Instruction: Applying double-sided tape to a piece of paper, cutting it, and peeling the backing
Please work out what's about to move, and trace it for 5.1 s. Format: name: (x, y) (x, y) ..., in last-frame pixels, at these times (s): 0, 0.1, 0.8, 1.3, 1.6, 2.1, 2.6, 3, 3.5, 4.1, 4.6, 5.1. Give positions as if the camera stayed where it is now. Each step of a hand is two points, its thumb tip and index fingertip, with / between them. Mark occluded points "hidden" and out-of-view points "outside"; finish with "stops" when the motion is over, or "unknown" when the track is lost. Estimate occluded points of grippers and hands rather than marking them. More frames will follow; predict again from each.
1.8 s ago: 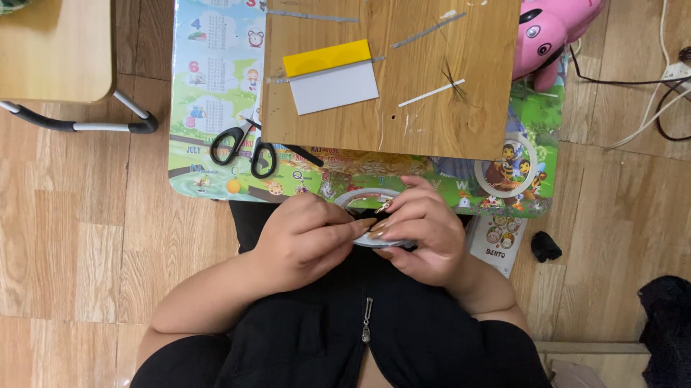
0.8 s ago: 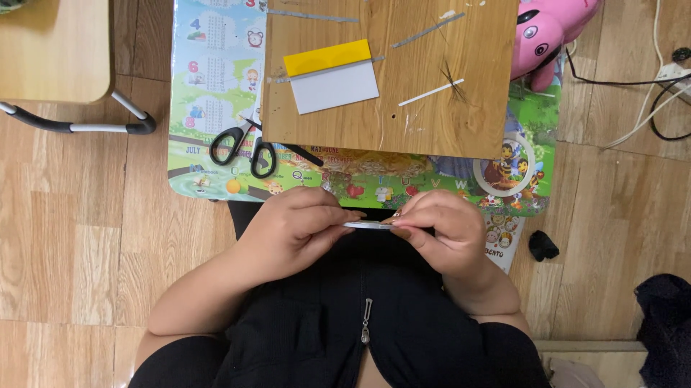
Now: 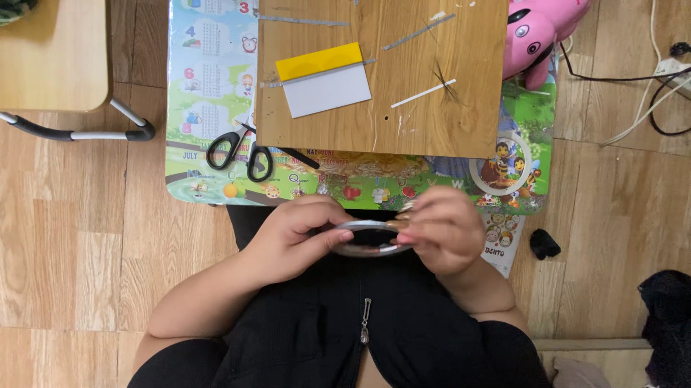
thin gray roll of double-sided tape: (370, 237) (371, 227) (373, 230) (365, 237) (374, 238) (363, 234) (365, 250) (356, 261) (353, 259) (345, 264) (346, 265) (352, 246)
left hand: (351, 234)/(353, 231) (353, 230)/(359, 224) (345, 224)/(348, 218) (342, 224)/(345, 221) (354, 230)/(362, 187) (363, 228)/(362, 210) (343, 250)/(348, 246) (355, 254)/(351, 260) (355, 243)/(351, 254) (353, 250)/(346, 260) (356, 250)/(350, 260) (330, 235)/(349, 233)
right hand: (397, 240)/(400, 230) (400, 233)/(399, 221) (402, 229)/(399, 217) (400, 235)/(396, 227) (400, 224)/(396, 211) (376, 229)/(371, 218) (367, 249)/(368, 230) (364, 263)/(371, 254) (359, 262)/(351, 243) (351, 272)/(347, 263) (355, 272)/(350, 272) (368, 253)/(363, 249)

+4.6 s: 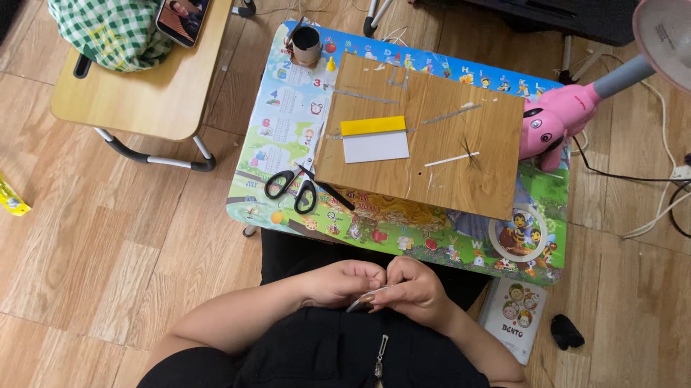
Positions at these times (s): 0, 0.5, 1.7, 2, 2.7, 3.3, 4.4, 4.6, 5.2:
thin gray roll of double-sided tape: (369, 296) (379, 276) (400, 256) (402, 258) (395, 263) (395, 260) (390, 274) (399, 254) (406, 250)
left hand: (379, 285)/(373, 295) (363, 261)/(376, 266) (381, 255)/(382, 226) (385, 243)/(391, 239) (386, 249)/(388, 246) (379, 252)/(376, 249) (381, 269)/(378, 268) (376, 241)/(384, 247) (359, 237)/(365, 237)
right hand: (378, 303)/(373, 302) (392, 286)/(389, 280) (406, 257)/(411, 250) (402, 259)/(405, 253) (396, 272)/(402, 263) (393, 263)/(396, 257) (392, 276)/(394, 269) (408, 261)/(414, 252) (420, 258)/(427, 253)

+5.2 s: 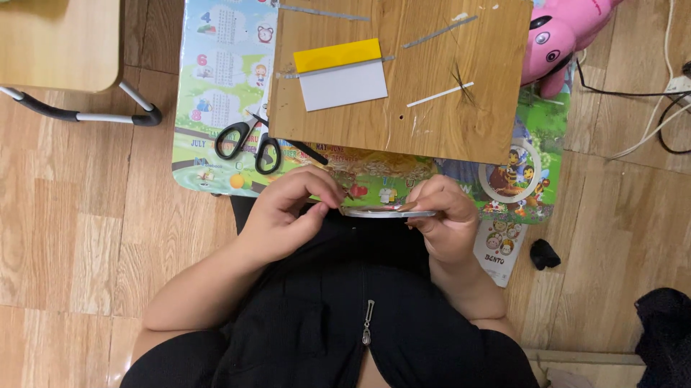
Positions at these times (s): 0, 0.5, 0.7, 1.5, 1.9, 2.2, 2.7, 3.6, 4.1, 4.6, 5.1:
thin gray roll of double-sided tape: (388, 212) (409, 202) (413, 198) (431, 196) (435, 194) (445, 193) (445, 193) (442, 199) (394, 208) (389, 226) (381, 224)
left hand: (331, 204)/(339, 203) (342, 214)/(336, 210) (341, 213)/(337, 207) (350, 214)/(357, 203) (348, 211)/(347, 189) (347, 210)/(328, 174) (348, 218)/(329, 181) (349, 223)/(327, 196) (358, 224)/(354, 192) (371, 232)/(373, 214) (364, 218)/(361, 213)
right hand: (404, 219)/(412, 212) (445, 180)/(442, 191) (447, 176)/(442, 180) (446, 166)/(440, 168) (442, 165)/(439, 165) (447, 164)/(443, 163) (448, 165)/(442, 165) (454, 169)/(447, 170) (424, 203)/(421, 207) (387, 231)/(389, 223) (377, 222)/(378, 212)

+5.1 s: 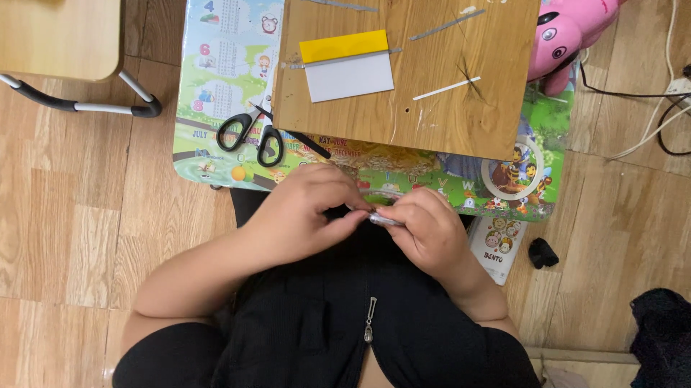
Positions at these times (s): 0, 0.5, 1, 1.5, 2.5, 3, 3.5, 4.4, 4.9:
thin gray roll of double-sided tape: (385, 219) (385, 219) (389, 224) (387, 223) (385, 214) (390, 211) (395, 224) (391, 234) (389, 240)
left hand: (369, 213)/(365, 207) (359, 221)/(357, 216) (365, 222)/(368, 223) (361, 228)/(359, 224) (379, 237)/(382, 206) (352, 213)/(352, 199) (371, 220)/(369, 215) (368, 227)/(373, 222) (374, 243)/(358, 229)
right hand: (381, 217)/(382, 207) (378, 220)/(385, 214) (383, 228)/(394, 220) (383, 225)/(392, 219) (384, 217)/(396, 203) (415, 229)/(415, 211) (392, 229)/(395, 217) (394, 222)/(391, 217) (386, 231)/(385, 227)

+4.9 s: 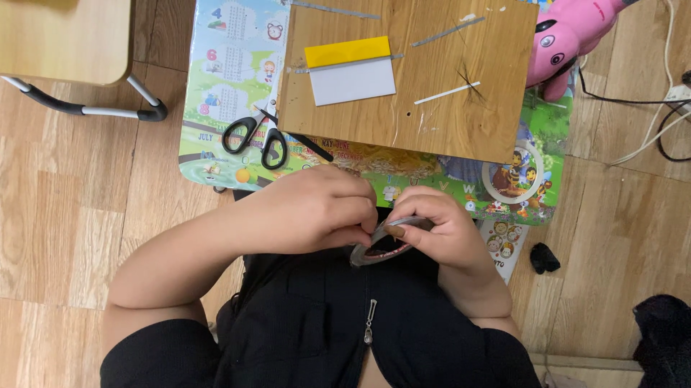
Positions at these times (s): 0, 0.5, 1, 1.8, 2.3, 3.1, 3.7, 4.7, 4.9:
thin gray roll of double-sided tape: (393, 239) (429, 220) (423, 213) (422, 211) (421, 209) (385, 270) (435, 247) (406, 48) (391, 47)
left hand: (378, 241)/(363, 228) (347, 250)/(333, 237) (376, 249)/(364, 224) (352, 236)/(351, 244) (369, 215)/(362, 201) (349, 293)/(349, 286) (353, 247)/(342, 248) (299, 58)/(294, 82) (292, 54)/(281, 78)
right hand: (389, 230)/(388, 227) (453, 200)/(448, 192) (454, 192)/(453, 189) (447, 188)/(446, 187) (445, 190)/(447, 188) (371, 238)/(365, 224) (466, 270)/(451, 257) (434, 44)/(430, 33) (413, 46)/(402, 34)

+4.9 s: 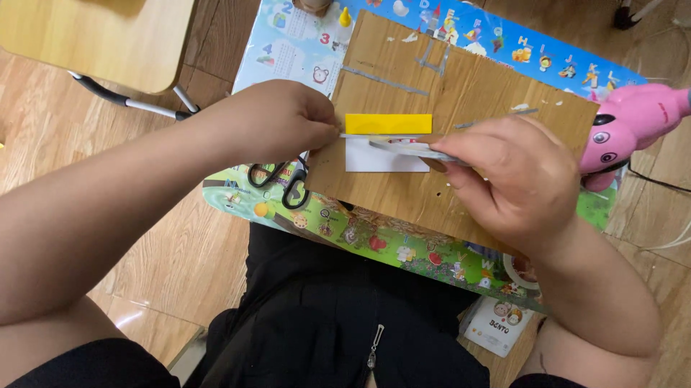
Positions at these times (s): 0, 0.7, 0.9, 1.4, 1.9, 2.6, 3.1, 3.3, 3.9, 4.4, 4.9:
thin gray roll of double-sided tape: (426, 150) (415, 144) (414, 145) (414, 144) (413, 147) (405, 144) (404, 142) (403, 142) (400, 142) (397, 143) (388, 140)
left hand: (326, 132)/(311, 153) (312, 137)/(308, 152) (315, 136)/(315, 153) (312, 137)/(311, 157) (336, 128)/(306, 118) (341, 135)/(319, 114) (339, 135)/(320, 114) (342, 132)/(319, 112) (335, 110)/(322, 81) (349, 136)/(359, 61) (351, 138)/(367, 67)
right hand: (449, 157)/(440, 143) (437, 146)/(423, 137) (434, 146)/(423, 136) (433, 147)/(424, 135) (437, 149)/(424, 137) (429, 148)/(416, 132) (427, 143)/(420, 130) (429, 146)/(419, 129) (420, 144)/(413, 131) (414, 145)/(404, 129) (410, 138)/(387, 120)

